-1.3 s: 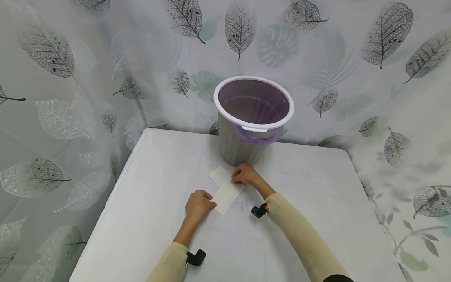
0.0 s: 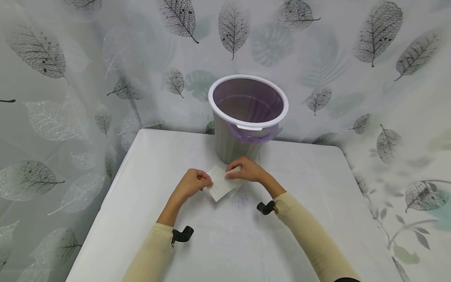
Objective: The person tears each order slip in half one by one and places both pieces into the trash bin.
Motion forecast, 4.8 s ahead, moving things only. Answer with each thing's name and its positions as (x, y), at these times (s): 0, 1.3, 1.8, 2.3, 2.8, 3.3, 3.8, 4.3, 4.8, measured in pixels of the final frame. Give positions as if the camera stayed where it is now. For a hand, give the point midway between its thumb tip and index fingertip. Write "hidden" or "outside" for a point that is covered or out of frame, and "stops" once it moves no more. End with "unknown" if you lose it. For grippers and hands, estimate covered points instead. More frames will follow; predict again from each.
white paper order slip: (221, 183) (231, 169) (234, 167) (235, 166) (235, 165) stops
left hand: (213, 184) (231, 161) (233, 159) (233, 157) stops
right hand: (228, 176) (235, 159) (236, 158) (236, 156) (237, 155) (239, 152) (240, 150) stops

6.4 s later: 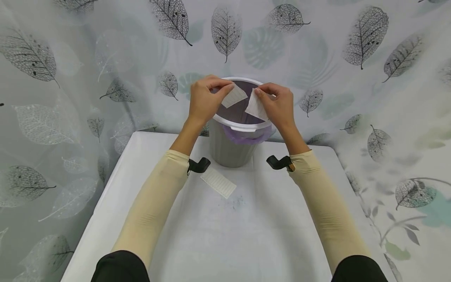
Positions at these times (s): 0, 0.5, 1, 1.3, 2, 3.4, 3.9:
left hand: (235, 85) (235, 94) (228, 99) (220, 107) (210, 148) (207, 177) (210, 176)
right hand: (257, 90) (250, 95) (250, 103) (249, 114) (234, 157) (229, 187) (229, 185)

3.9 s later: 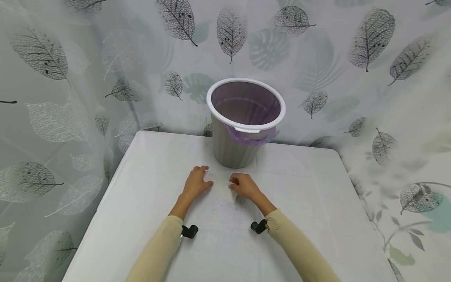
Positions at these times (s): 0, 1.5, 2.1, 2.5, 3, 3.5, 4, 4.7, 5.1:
white paper order slip: (221, 186) (227, 188) (228, 186) (229, 183) (229, 180) (228, 178) (228, 177) stops
left hand: (212, 176) (229, 179) (229, 177) (229, 175) (226, 173) (226, 171) (226, 170) stops
right hand: (231, 185) (229, 179) (230, 176) (231, 174) (234, 171) (234, 169) (234, 167) (236, 165) (238, 165)

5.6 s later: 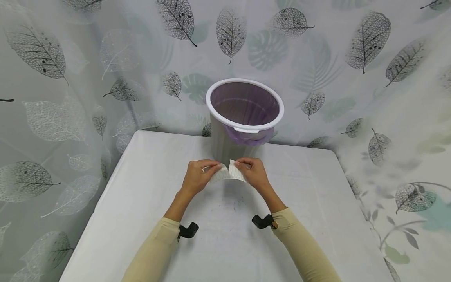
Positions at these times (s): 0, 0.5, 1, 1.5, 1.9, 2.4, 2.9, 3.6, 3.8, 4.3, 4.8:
white paper order slip: (228, 173) (228, 172) (229, 172) (229, 171) (229, 171) (229, 174) (229, 153) (241, 115) (241, 106) (233, 105) hidden
left hand: (223, 166) (223, 166) (221, 166) (221, 165) (220, 166) (218, 163) (217, 137) (228, 100) (228, 93) (234, 98) (230, 101)
right hand: (236, 164) (237, 164) (238, 164) (239, 163) (240, 164) (241, 164) (244, 146) (259, 103) (262, 96) (256, 100) (256, 104)

